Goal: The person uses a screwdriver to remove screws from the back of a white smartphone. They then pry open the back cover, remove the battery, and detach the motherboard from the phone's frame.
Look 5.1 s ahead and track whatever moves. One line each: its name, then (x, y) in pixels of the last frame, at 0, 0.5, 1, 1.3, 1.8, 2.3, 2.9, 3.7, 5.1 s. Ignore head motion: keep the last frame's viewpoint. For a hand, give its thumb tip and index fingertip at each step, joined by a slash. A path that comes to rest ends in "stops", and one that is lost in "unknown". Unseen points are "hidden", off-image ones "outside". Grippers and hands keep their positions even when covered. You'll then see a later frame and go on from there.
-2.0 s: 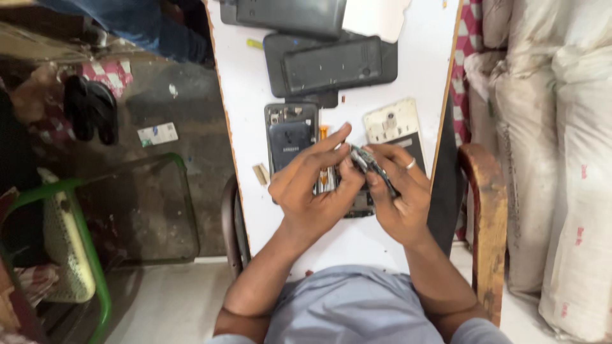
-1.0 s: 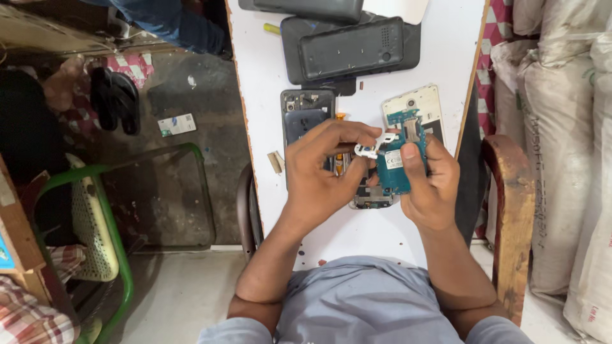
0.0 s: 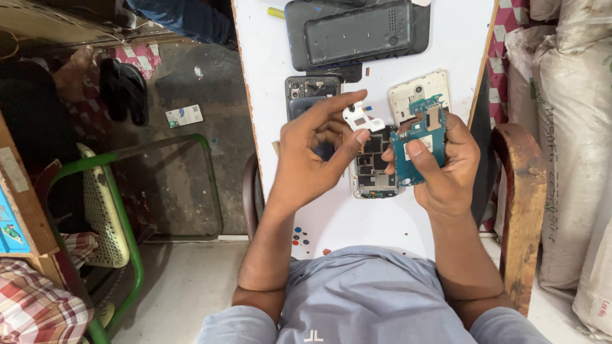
teal phone motherboard: (419, 143) (428, 160) (433, 168) (428, 159) (412, 159) (421, 176) (408, 144) (409, 161) (416, 167)
small white plastic speaker module: (361, 118) (367, 148) (366, 160) (366, 158) (349, 138) (342, 152) (312, 144) (317, 158) (321, 165)
left hand: (366, 136)/(362, 95) (391, 168)/(376, 131) (395, 176)/(378, 145) (394, 171)/(377, 142) (377, 157)/(363, 112) (390, 153)/(386, 126) (354, 131)/(345, 136) (351, 163)/(336, 162) (353, 173)/(340, 170)
right hand: (414, 143)/(418, 121) (409, 171)/(415, 159) (409, 180)/(419, 166) (410, 172)/(419, 160) (403, 161)/(409, 132) (423, 151)/(372, 160) (444, 155)/(402, 150) (451, 169)/(415, 164) (507, 172)/(431, 140)

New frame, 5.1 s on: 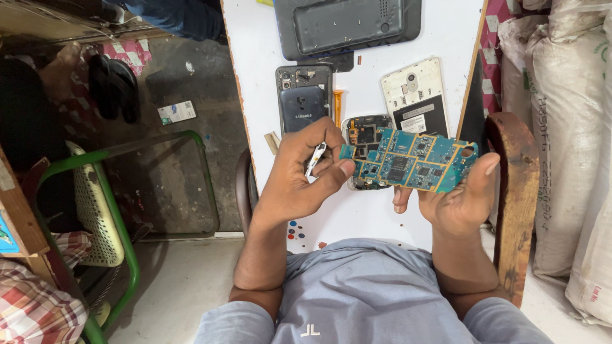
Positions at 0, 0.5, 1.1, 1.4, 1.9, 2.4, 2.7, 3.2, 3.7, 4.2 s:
teal phone motherboard: (411, 160) (414, 145) (418, 148) (418, 147) (431, 153) (422, 164) (412, 146) (399, 100) stops
small white plastic speaker module: (316, 160) (339, 234) (379, 260) (399, 274) (434, 298) (338, 194) (333, 173) (345, 136) stops
left hand: (348, 167)/(334, 164) (379, 223)/(369, 194) outside/(494, 337) outside (466, 295)/(466, 279) (377, 172)/(376, 168) (368, 148)/(369, 145) (381, 115)/(379, 115) stops
right hand: (503, 161)/(426, 131) (488, 152)/(419, 153) (495, 153)/(422, 149) (496, 151)/(423, 147) (510, 158)/(434, 158) (457, 198)/(419, 173) (425, 185)/(402, 162) (398, 137)/(393, 116) stops

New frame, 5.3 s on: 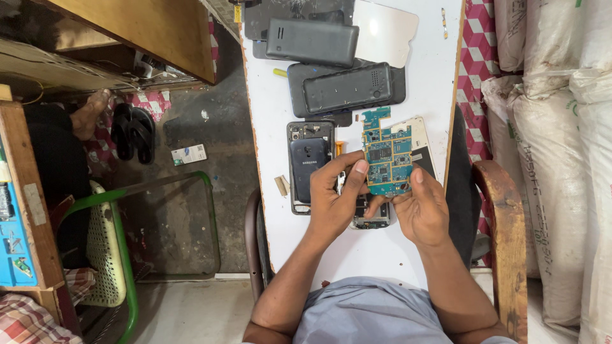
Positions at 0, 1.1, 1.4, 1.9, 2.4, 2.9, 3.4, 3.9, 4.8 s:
teal phone motherboard: (387, 155) (378, 159) (382, 182) (385, 199) (371, 174) (374, 166) (380, 163) (395, 165) (390, 178)
small white plastic speaker module: (338, 184) (335, 182) (340, 202) (346, 224) (330, 201) (334, 189) (332, 188) (337, 192) (337, 207)
left hand: (364, 163)/(370, 156) (354, 165)/(360, 174) (366, 196)/(367, 192) (368, 215)/(364, 204) (353, 190)/(354, 190) (355, 178)/(353, 178) (355, 175)/(353, 178) (366, 179)/(368, 173) (361, 192)/(362, 192)
right hand: (422, 172)/(385, 167) (365, 205)/(403, 158) (376, 217)/(399, 181) (377, 210)/(374, 193) (386, 184)/(377, 175) (376, 170)/(374, 162) (382, 165)/(379, 158) (399, 177)/(392, 163) (406, 191)/(421, 149)

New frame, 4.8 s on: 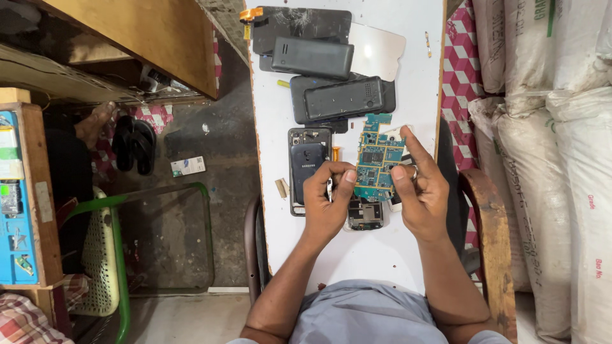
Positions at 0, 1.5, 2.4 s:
teal phone motherboard: (380, 160) (401, 211) (402, 216)
small white plastic speaker module: (330, 189) (335, 233) (341, 241)
left hand: (352, 173)/(354, 176) (360, 225)/(362, 219) (362, 233)/(367, 230)
right hand: (395, 171)/(408, 132) (409, 248)/(451, 183) (411, 249)/(451, 183)

